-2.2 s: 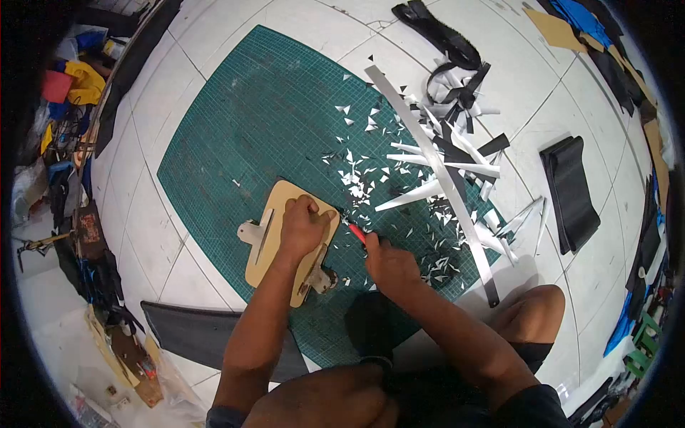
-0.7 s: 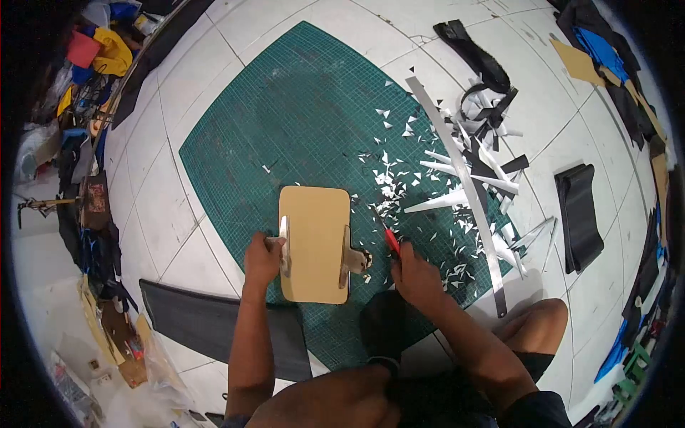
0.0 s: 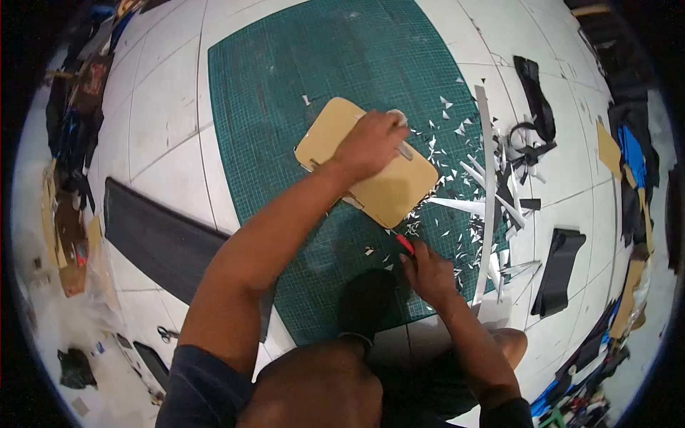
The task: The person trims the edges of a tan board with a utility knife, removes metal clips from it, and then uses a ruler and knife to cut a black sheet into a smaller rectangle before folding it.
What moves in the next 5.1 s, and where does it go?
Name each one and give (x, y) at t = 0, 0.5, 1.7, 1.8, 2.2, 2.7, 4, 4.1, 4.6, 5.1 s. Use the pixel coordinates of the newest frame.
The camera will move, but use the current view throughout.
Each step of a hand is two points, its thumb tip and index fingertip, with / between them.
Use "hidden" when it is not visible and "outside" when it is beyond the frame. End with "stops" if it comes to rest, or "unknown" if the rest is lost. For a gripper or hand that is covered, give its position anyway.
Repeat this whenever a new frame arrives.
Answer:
red utility knife: (405, 243) (412, 245) (409, 239) (409, 239) (422, 238) (488, 241) (470, 278) (466, 279) (463, 276) (449, 160)
left hand: (397, 154)/(408, 131) (376, 221)/(386, 168) (377, 221)/(391, 166) (377, 221)/(391, 166) (375, 222)/(390, 167) (377, 216)/(388, 169) (375, 220)/(378, 207) (374, 219)/(377, 207) (377, 220)/(382, 206) (382, 222)/(388, 203)
right hand: (405, 259)/(414, 244) (416, 260)/(424, 247) (418, 253)/(426, 245) (419, 252)/(426, 245) (430, 250)/(437, 242) (482, 255)/(492, 247) (458, 287)/(464, 284) (456, 288)/(461, 285) (452, 286)/(458, 281) (436, 183)/(452, 174)

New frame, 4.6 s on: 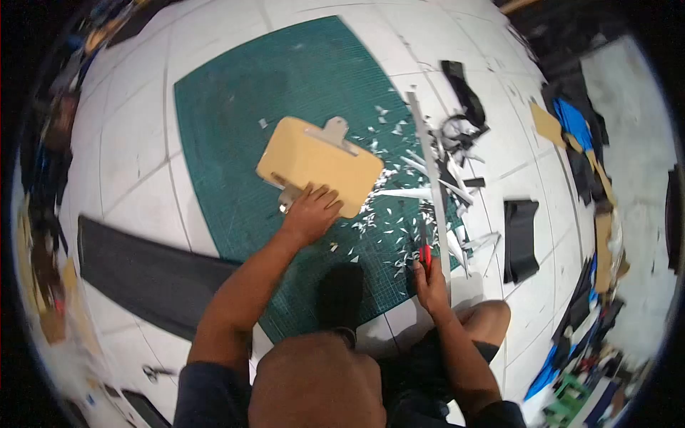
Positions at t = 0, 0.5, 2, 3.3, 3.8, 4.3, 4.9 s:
tan rounded board: (320, 167) (329, 165) (336, 165) (304, 188) stops
red utility knife: (425, 253) (389, 153) (377, 147) (373, 206) (369, 201) (364, 197) (374, 204)
left hand: (336, 215)/(338, 202) (341, 215)/(343, 198) (341, 214)/(346, 197) (347, 203)/(350, 177) stops
right hand: (416, 262)/(421, 260) (382, 174)/(394, 164) (380, 163)/(385, 152) (370, 224)/(380, 219) (367, 217)/(377, 212) (370, 220)/(376, 215) (373, 223)/(384, 220)

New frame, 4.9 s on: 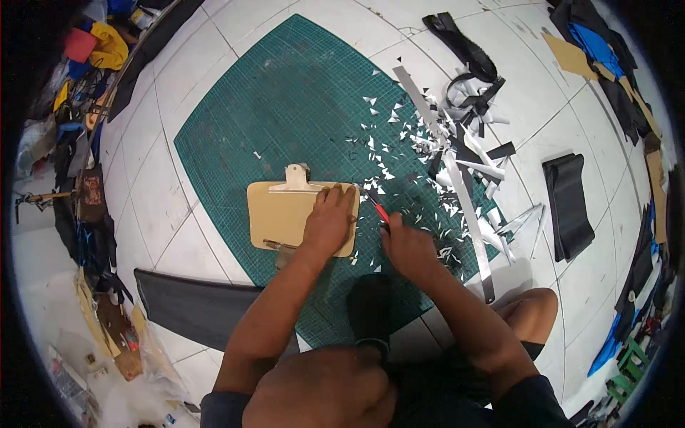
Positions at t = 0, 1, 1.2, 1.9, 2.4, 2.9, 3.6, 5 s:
tan rounded board: (303, 218) (303, 218) (303, 218) (303, 218) (302, 217) (302, 217) (296, 206) (301, 201)
red utility knife: (381, 212) (382, 217) (377, 209) (373, 203) (393, 209) (392, 160) (368, 187) (373, 224)
metal bulldog clip: (295, 180) (295, 180) (295, 180) (295, 180) (295, 180) (296, 175) (297, 165) (311, 168)
left hand: (353, 220)/(351, 188) (352, 219)/(351, 187) (352, 218)/(351, 188) (351, 219)/(351, 188) (351, 219)/(350, 188) (318, 199)/(303, 169) (313, 196)/(305, 162) (348, 205)/(319, 187)
right hand: (384, 233)/(396, 227) (385, 237)/(397, 231) (378, 228)/(390, 223) (381, 224)/(390, 216) (392, 232)/(406, 227) (382, 178)/(394, 177) (358, 200)/(361, 197) (377, 245)/(387, 239)

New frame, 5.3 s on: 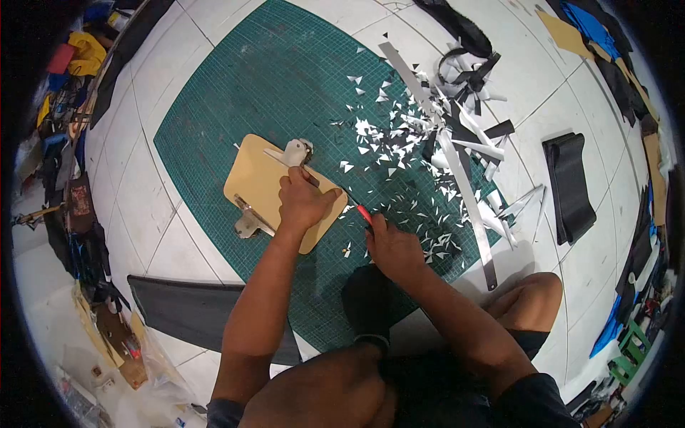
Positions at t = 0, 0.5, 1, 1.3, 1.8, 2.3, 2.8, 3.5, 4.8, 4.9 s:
tan rounded board: (285, 194) (285, 193) (284, 194) (284, 194) (284, 194) (284, 195) (281, 216) stops
red utility knife: (364, 213) (363, 214) (380, 223) (362, 211) (371, 217) (384, 218) (372, 219) (342, 195) (357, 206) (357, 196)
metal bulldog clip: (293, 156) (293, 156) (293, 156) (293, 156) (293, 156) (298, 157) (259, 188) (254, 192) stops
left hand: (337, 194)/(304, 177) (337, 194)/(304, 177) (337, 195)/(305, 176) (336, 195)/(305, 176) (336, 195)/(305, 179) (306, 175)/(284, 146) (270, 200)/(243, 194) (312, 194)/(312, 171) (314, 193)/(314, 169) (312, 199)/(312, 175)
right hand: (369, 235)/(379, 227) (377, 235)/(381, 226) (381, 245)/(394, 239) (367, 232)/(378, 225) (381, 240)/(390, 231) (382, 238)/(396, 230) (378, 244)/(384, 231) (350, 223)/(358, 211) (365, 230)/(373, 219) (363, 226)/(372, 213)

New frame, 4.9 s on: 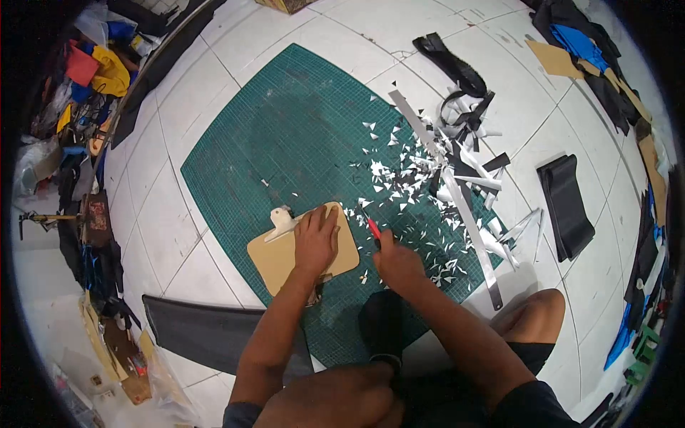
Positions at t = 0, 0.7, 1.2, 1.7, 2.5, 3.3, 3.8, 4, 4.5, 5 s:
tan rounded board: (303, 248) (303, 249) (304, 253) (325, 239) (338, 223) (314, 250) (329, 255) (330, 254) (329, 246) (327, 246)
red utility knife: (374, 228) (365, 233) (336, 200) (419, 219) (455, 244) stops
metal bulldog clip: (281, 224) (281, 224) (275, 230) (289, 247) (301, 260) (472, 227) (524, 261) stops
metal bulldog clip: (316, 289) (316, 289) (316, 289) (316, 289) (316, 289) (316, 289) (375, 252) (371, 251) (411, 255) (414, 260)
left hand: (334, 231)/(334, 210) (335, 230)/(332, 208) (281, 243)/(263, 238) (304, 256)/(294, 263) (329, 280)/(322, 269) (307, 282)/(304, 271) (326, 290)/(321, 274) (325, 290)/(319, 274) (324, 279)/(319, 266) (327, 280)/(321, 266)
right hand: (379, 254)/(386, 243) (377, 252)/(381, 244) (341, 222)/(349, 213) (414, 236)/(427, 227) (319, 285)/(307, 249) (489, 187)/(476, 197) (394, 252)/(409, 255) (382, 240)/(393, 249) (411, 271)/(423, 255) (370, 276)/(375, 264)

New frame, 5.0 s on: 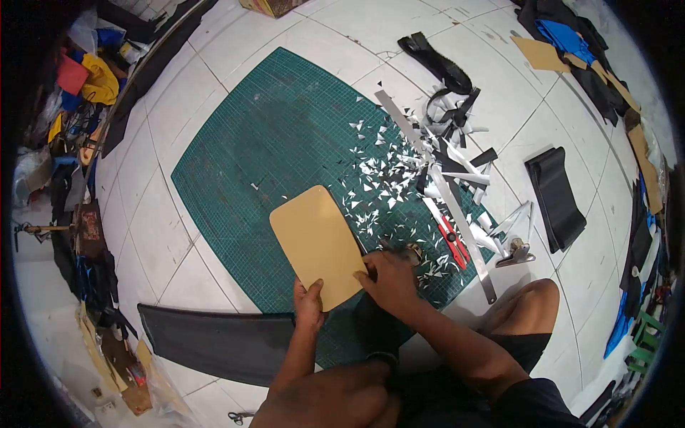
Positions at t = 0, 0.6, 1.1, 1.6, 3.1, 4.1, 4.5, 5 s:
tan rounded board: (318, 247) (589, 199) (573, 287) stops
small black rounded rectangular sheet: hidden (322, 248) (323, 248) (332, 252) (188, 277) (197, 277) stops
left hand: (320, 281)/(313, 267) (303, 276)/(308, 265) (315, 279)/(315, 269) (330, 286)/(338, 285) (188, 285)/(197, 281) (363, 286)/(353, 275) (367, 284)/(357, 277) (353, 268)/(341, 263)
right hand: (362, 275)/(366, 263) (595, 241)/(597, 238) (574, 314)/(580, 321) (370, 292)/(377, 277) (515, 242)/(513, 233) (569, 224)/(565, 234) (565, 219)/(562, 225) (588, 208)/(591, 201)

